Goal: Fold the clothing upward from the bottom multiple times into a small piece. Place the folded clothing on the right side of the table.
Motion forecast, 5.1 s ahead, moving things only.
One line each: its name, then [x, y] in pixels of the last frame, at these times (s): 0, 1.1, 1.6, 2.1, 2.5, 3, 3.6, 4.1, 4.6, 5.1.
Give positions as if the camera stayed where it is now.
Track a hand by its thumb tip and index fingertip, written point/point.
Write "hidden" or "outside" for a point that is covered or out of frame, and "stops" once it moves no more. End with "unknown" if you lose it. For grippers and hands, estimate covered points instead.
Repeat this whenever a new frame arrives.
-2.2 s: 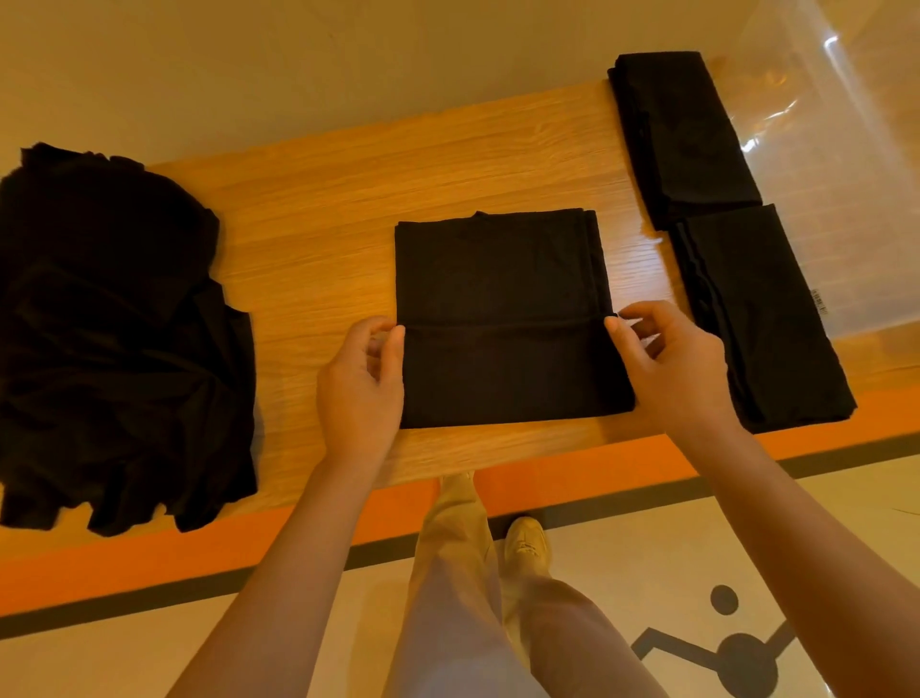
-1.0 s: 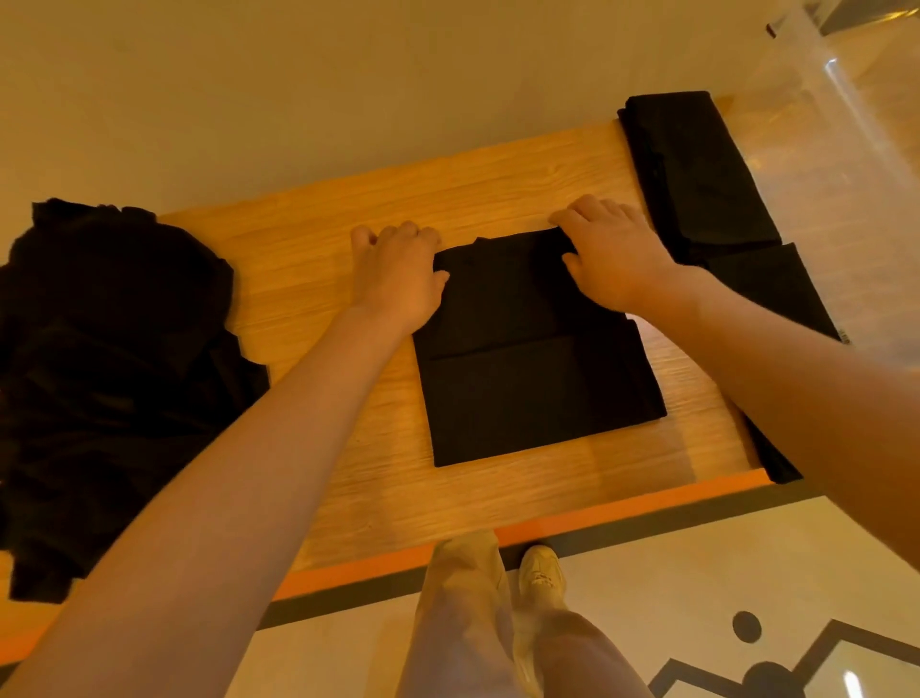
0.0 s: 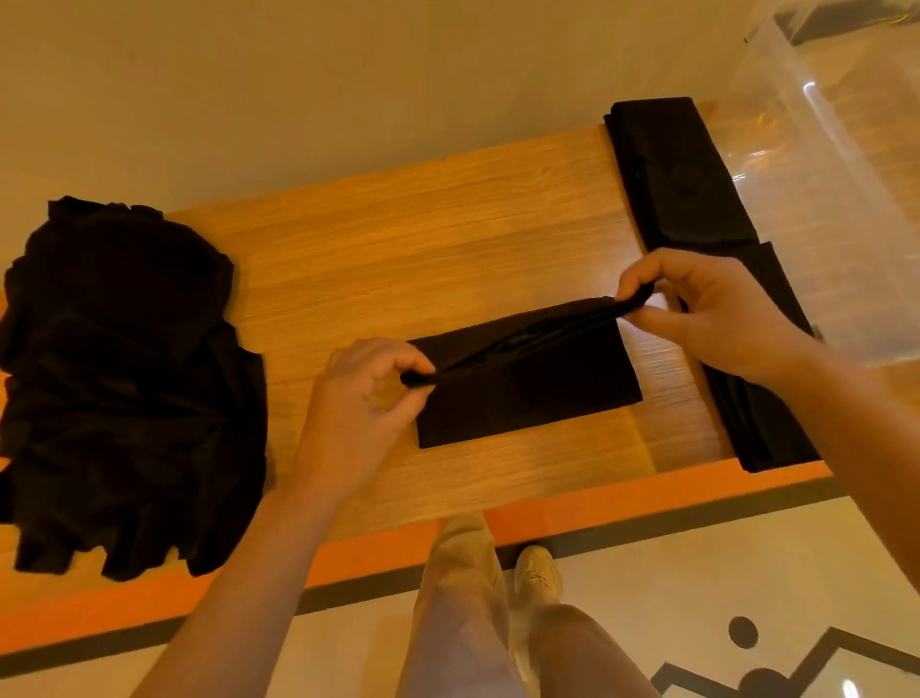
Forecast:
black folded garment: [523, 360] [533, 380] [519, 383] [541, 380] [712, 378] [756, 354] [767, 352] [716, 304] stops
left hand: [431, 383]/[433, 367] [516, 381]/[494, 322] [455, 350]/[451, 319] [473, 332]/[461, 315] [697, 270]/[706, 234] [784, 241]/[784, 203] [766, 350]/[769, 294] [604, 382]/[588, 335] [437, 460]/[405, 416] [231, 508]/[215, 472]
right hand: [626, 317]/[614, 297] [565, 382]/[586, 317] [598, 358]/[615, 324] [643, 376]/[670, 382] [830, 446]/[863, 445] [850, 432]/[883, 444] [764, 407]/[797, 380] [670, 424]/[678, 372] [521, 462]/[516, 419] [327, 485]/[342, 451]

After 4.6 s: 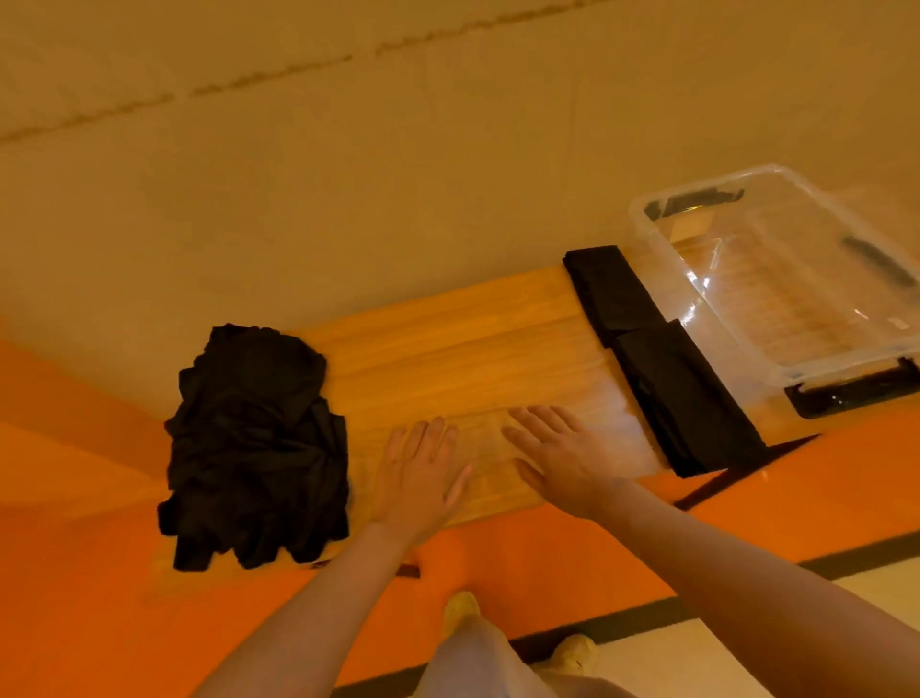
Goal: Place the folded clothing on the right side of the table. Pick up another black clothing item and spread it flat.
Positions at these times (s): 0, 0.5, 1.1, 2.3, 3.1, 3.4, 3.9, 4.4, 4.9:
black sleeveless top: hidden hidden [282, 494] [221, 496] [212, 491] [198, 487] [191, 495] [154, 497] [147, 487]
left hand: [465, 463]/[443, 445] [332, 506]/[315, 492] [287, 476]/[294, 462] [184, 471]/[193, 472] [196, 464]/[204, 449] [128, 460]/[140, 438] [195, 462]/[181, 428] [54, 452]/[55, 440] outside
right hand: [519, 463]/[516, 444] [397, 481]/[403, 469] [304, 488]/[304, 447] [236, 512]/[245, 459] [187, 444]/[197, 443] [220, 450]/[210, 457] [180, 436]/[185, 455] [202, 464]/[210, 458] [263, 405]/[254, 417]

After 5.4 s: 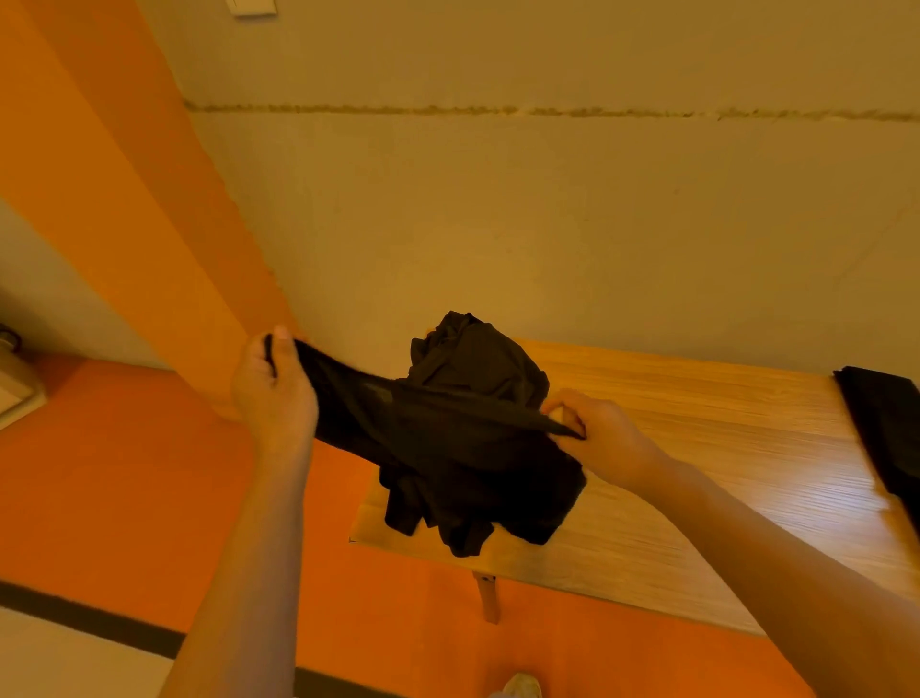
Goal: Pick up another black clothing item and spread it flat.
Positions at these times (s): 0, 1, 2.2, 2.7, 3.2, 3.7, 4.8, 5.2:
black sleeveless top: [453, 446] [491, 451] [492, 461] [486, 453] [492, 437] [586, 327] [879, 119] [856, 168]
left hand: [275, 325]/[300, 350] [484, 392]/[495, 392] [506, 385]/[513, 390] [480, 381]/[495, 385] [481, 370]/[472, 353] [609, 175]/[607, 169] outside outside/[710, 12]
right hand: [549, 435]/[539, 416] [523, 375]/[513, 368] [504, 378]/[495, 381] [507, 378]/[494, 380] [516, 358]/[505, 363] [622, 188]/[618, 197] outside outside

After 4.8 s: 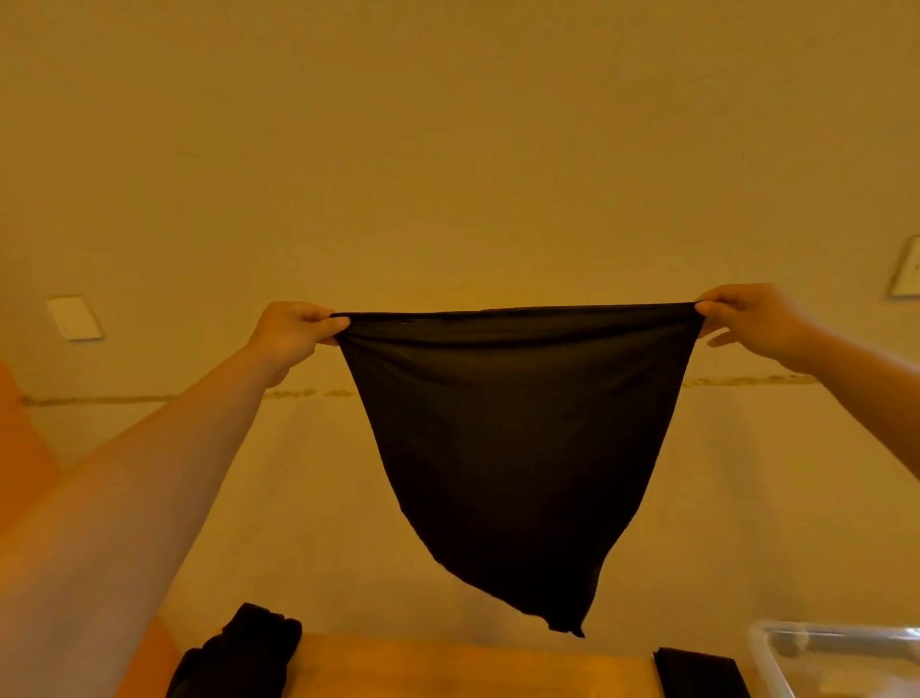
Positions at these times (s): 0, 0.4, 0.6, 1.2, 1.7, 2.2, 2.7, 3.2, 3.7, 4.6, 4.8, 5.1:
black sleeveless top: [520, 439] [503, 489] [494, 554] outside outside outside outside outside outside outside outside outside
left hand: [347, 323]/[345, 326] [337, 367]/[346, 375] [309, 442]/[326, 454] outside outside outside outside outside/[400, 676] outside/[357, 660] outside outside outside
right hand: [701, 304]/[690, 315] [728, 371]/[719, 380] [745, 471]/[736, 479] outside outside outside outside outside outside/[629, 694] outside outside outside

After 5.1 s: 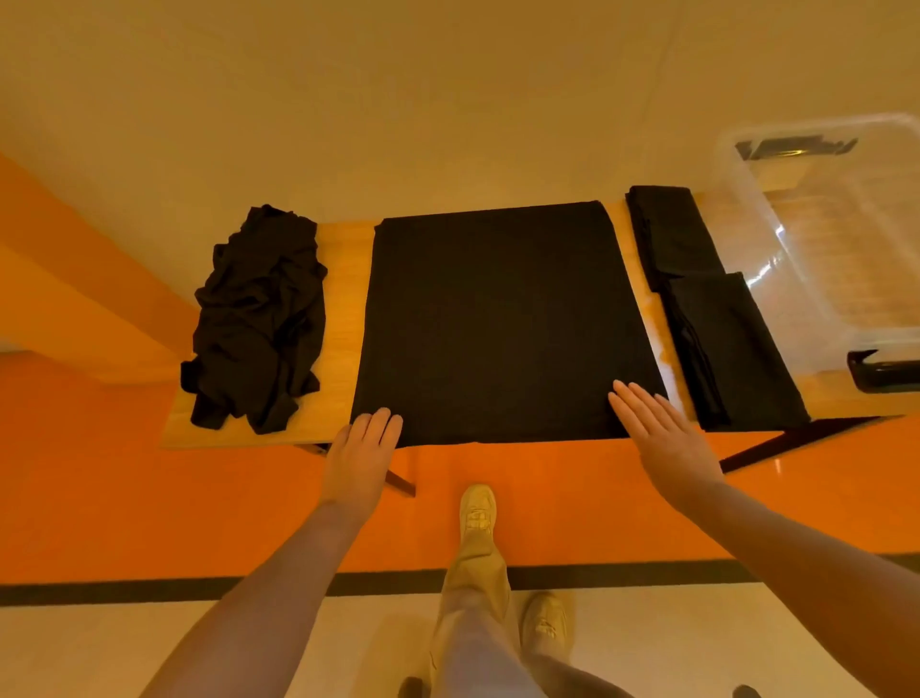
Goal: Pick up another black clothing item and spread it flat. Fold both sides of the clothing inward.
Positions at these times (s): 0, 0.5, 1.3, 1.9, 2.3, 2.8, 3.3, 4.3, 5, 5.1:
black sleeveless top: [503, 324] [507, 332] [508, 332] [516, 330] [518, 331] [521, 337] [544, 366] [510, 270] stops
left hand: [356, 493]/[383, 435] [361, 460]/[368, 443] [361, 439]/[365, 426] [370, 426]/[375, 415] [376, 434]/[381, 415] [343, 444]/[349, 428] [349, 467]/[361, 462] [380, 197]/[383, 204] [474, 241]/[471, 218] [475, 264]/[468, 238]
right hand: [670, 460]/[622, 397] [674, 459]/[657, 434] [706, 475]/[641, 412] [640, 430]/[623, 410] [653, 417]/[648, 402] [712, 424]/[690, 398] [747, 441]/[732, 436] [649, 175]/[640, 188] [541, 231]/[548, 208] [540, 247]/[550, 225]

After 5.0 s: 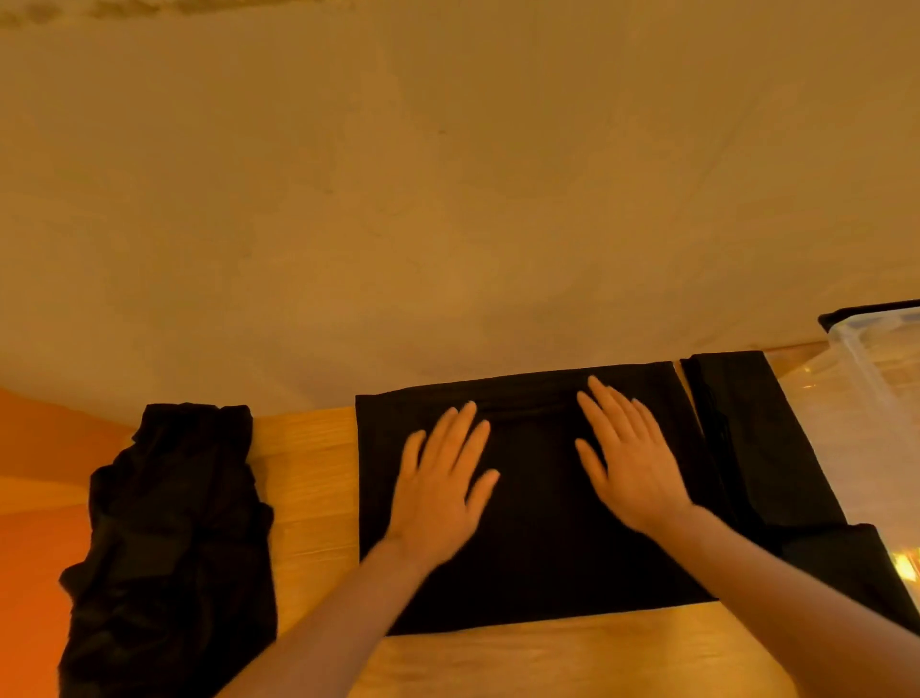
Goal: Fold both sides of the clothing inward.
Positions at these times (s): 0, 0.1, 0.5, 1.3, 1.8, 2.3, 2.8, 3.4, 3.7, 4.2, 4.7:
black sleeveless top: [535, 501] [536, 502] [538, 566] [556, 646] [559, 654] [554, 645] [556, 648] [554, 628] [551, 618] [553, 629] [553, 634]
left hand: [490, 468]/[480, 420] [493, 498]/[476, 445] [475, 599]/[447, 533] [418, 549]/[417, 545] [412, 550]/[410, 554] [395, 553]/[387, 530] [451, 511]/[442, 458] [463, 486]/[454, 439] [456, 476]/[436, 417] [359, 536]/[355, 536] [355, 528]/[353, 525]
right hand: [581, 439]/[584, 394] [582, 464]/[588, 418] [589, 551]/[598, 496] [636, 520]/[635, 507] [651, 526]/[661, 517] [668, 527]/[666, 495] [619, 498]/[613, 441] [606, 481]/[608, 426] [619, 473]/[619, 421] [692, 503]/[686, 485] [710, 500]/[697, 483]

